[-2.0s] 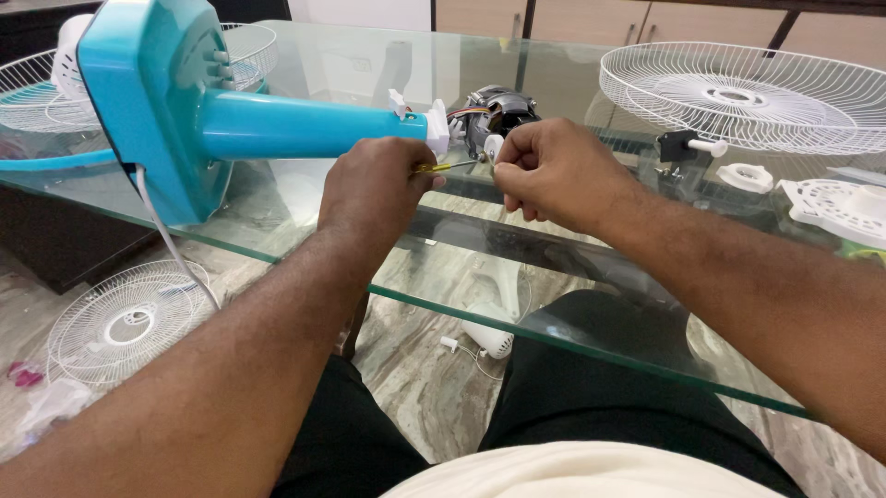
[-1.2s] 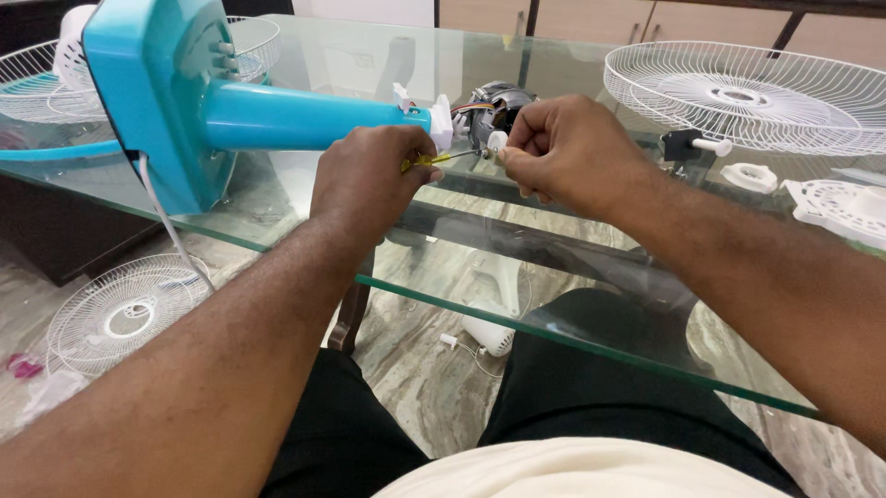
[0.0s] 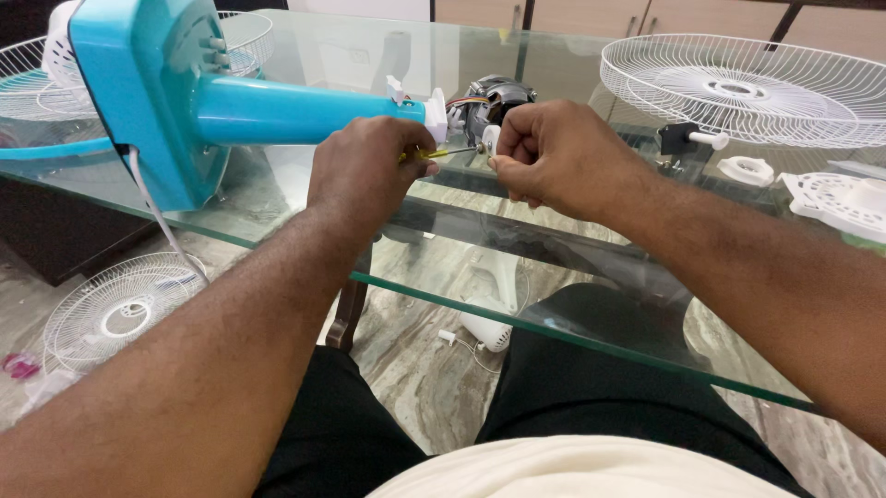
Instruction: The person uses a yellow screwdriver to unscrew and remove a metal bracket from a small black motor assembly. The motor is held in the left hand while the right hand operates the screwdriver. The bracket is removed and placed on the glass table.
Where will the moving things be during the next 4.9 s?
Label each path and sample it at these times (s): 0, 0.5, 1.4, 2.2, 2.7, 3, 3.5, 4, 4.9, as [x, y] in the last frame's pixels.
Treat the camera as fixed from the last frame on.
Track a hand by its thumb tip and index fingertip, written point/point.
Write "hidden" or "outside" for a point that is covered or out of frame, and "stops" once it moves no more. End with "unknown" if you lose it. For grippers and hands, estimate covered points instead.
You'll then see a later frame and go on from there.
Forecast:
yellow screwdriver: [431, 154] [443, 154] [441, 162] [445, 156] [461, 154] [469, 153] [471, 151] [472, 145] [479, 151]
curved metal bracket: [491, 156] [489, 158] [502, 153] [509, 152] [510, 153] [508, 156] [507, 162] [502, 149] [501, 158]
left hand: [438, 167]/[428, 150] [445, 162]/[435, 154] [459, 178]/[435, 161] [458, 165]/[445, 158] [461, 158]/[447, 159] [462, 154]/[445, 163] [463, 148]/[442, 161] [468, 148]/[449, 162] [471, 151]/[446, 164]
right hand: [494, 165]/[508, 172] [493, 169]/[502, 173] [509, 160]/[520, 165] [517, 169]/[525, 169] [517, 167]/[523, 169] [512, 170]/[521, 171] [512, 182]/[517, 184] [506, 166]/[512, 190] [497, 176]/[516, 183]

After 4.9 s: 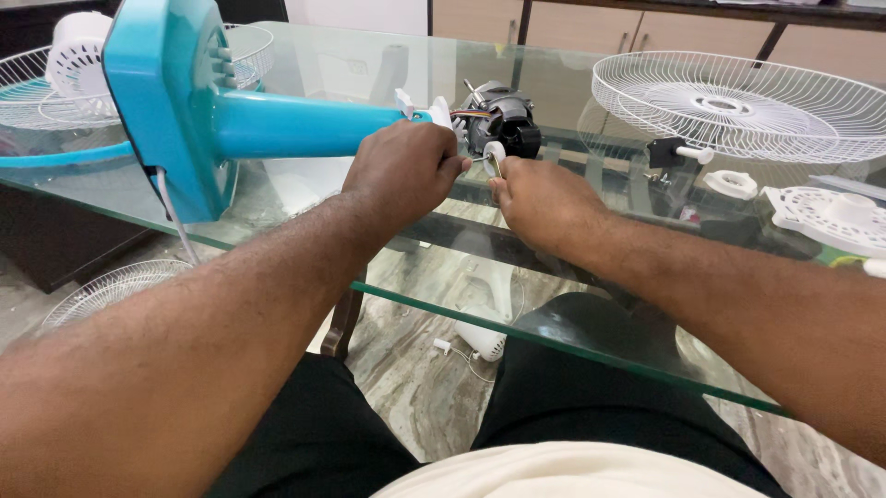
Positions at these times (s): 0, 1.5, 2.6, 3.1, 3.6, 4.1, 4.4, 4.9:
yellow screwdriver: [473, 160] [466, 162] [451, 164] [465, 159] [473, 161] [458, 162] [457, 161] [471, 161]
left hand: [465, 160]/[442, 173] [462, 172]/[438, 172] [454, 171]/[443, 165] [462, 162]/[443, 170] [473, 165]/[470, 175] [448, 173]/[441, 167] [453, 172]/[442, 168] [466, 167]/[454, 177]

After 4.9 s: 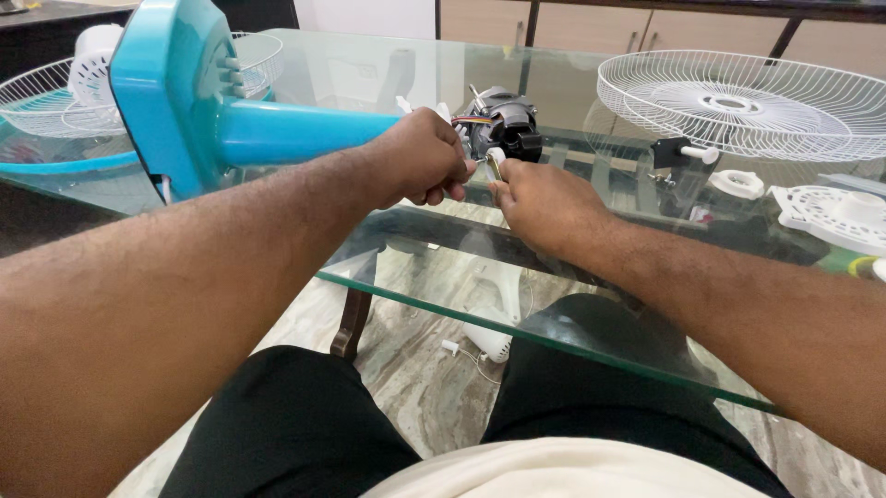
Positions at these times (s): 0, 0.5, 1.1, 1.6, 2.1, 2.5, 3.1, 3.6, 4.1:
left hand: [471, 168]/[459, 179] [466, 165]/[455, 168] [469, 163]/[456, 160] [477, 166]/[458, 181] [458, 168]/[448, 173] [462, 158]/[453, 166] [475, 165]/[462, 189] [455, 165]/[440, 153] [469, 161]/[447, 169]

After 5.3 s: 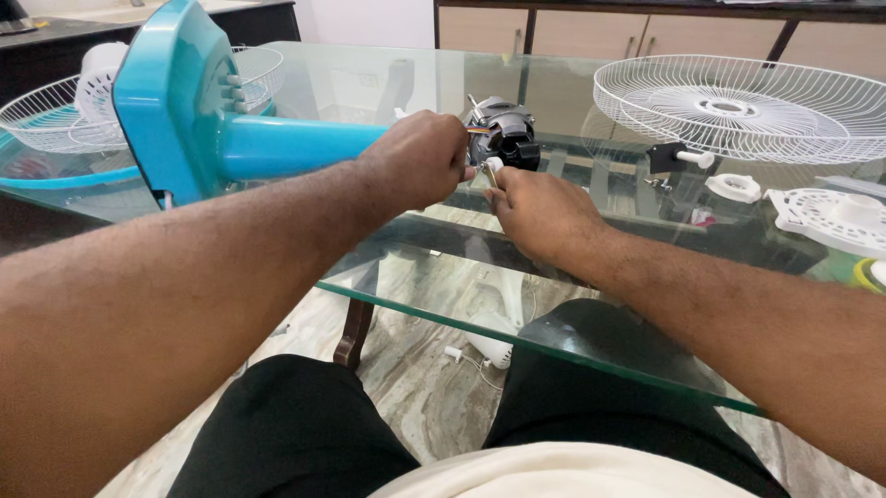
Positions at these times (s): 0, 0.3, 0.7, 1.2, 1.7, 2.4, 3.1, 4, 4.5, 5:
yellow screwdriver: [475, 167] [476, 167] [459, 172] [438, 174] [452, 166] [435, 171] [447, 169] [436, 171] [425, 194] [417, 199]
left hand: [474, 171]/[448, 179] [477, 160]/[446, 182] [450, 191]/[461, 176] [440, 188]/[426, 174] [456, 157]/[414, 182] [458, 180]/[426, 167] [445, 174]/[415, 184] [430, 183]/[407, 207] [445, 225]/[425, 207] [432, 221]/[418, 211]

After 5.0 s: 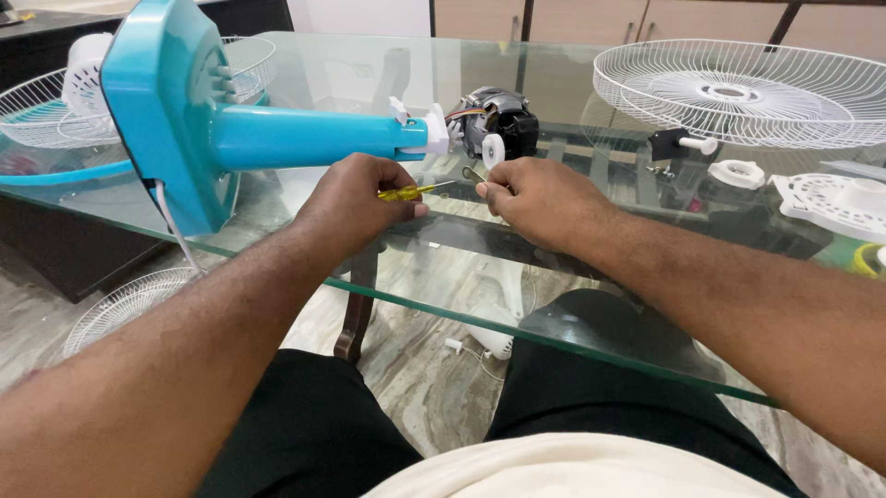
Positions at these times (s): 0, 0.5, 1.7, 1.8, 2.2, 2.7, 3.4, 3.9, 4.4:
yellow screwdriver: [414, 191] [421, 187] [431, 172] [432, 169] [439, 173] [438, 165] [421, 141] stops
curved metal bracket: [478, 177] [474, 180] [450, 188] [457, 185] [581, 176] [728, 203] [720, 207] stops
left hand: [429, 213]/[415, 202] [429, 210]/[413, 205] [429, 188]/[417, 181] [431, 186]/[419, 179] [440, 190]/[427, 181] [439, 186]/[427, 179] [426, 164]/[412, 161] [428, 161]/[430, 154] [437, 159]/[435, 149]
right hand: [480, 191]/[496, 210] [478, 195]/[493, 206] [454, 194]/[479, 219] [462, 190]/[484, 217] [597, 173]/[604, 178] [723, 205]/[738, 204] [464, 204]/[461, 197] [456, 193]/[453, 195] [462, 168]/[466, 174]

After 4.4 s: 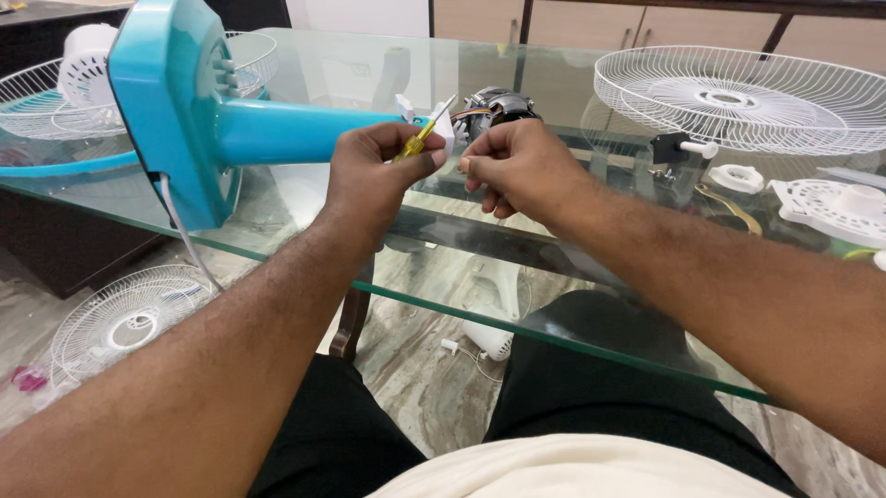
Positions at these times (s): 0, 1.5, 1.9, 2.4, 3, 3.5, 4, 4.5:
yellow screwdriver: [422, 134] [435, 141] [437, 144] [439, 146] [431, 143] [435, 142] [440, 144] [443, 143]
left hand: [441, 158]/[439, 147] [444, 163]/[440, 153] [447, 166]/[443, 156] [452, 164]/[447, 150] [448, 166]/[438, 153] [449, 165]/[443, 160] [451, 164]/[449, 164] [449, 162]/[451, 166]

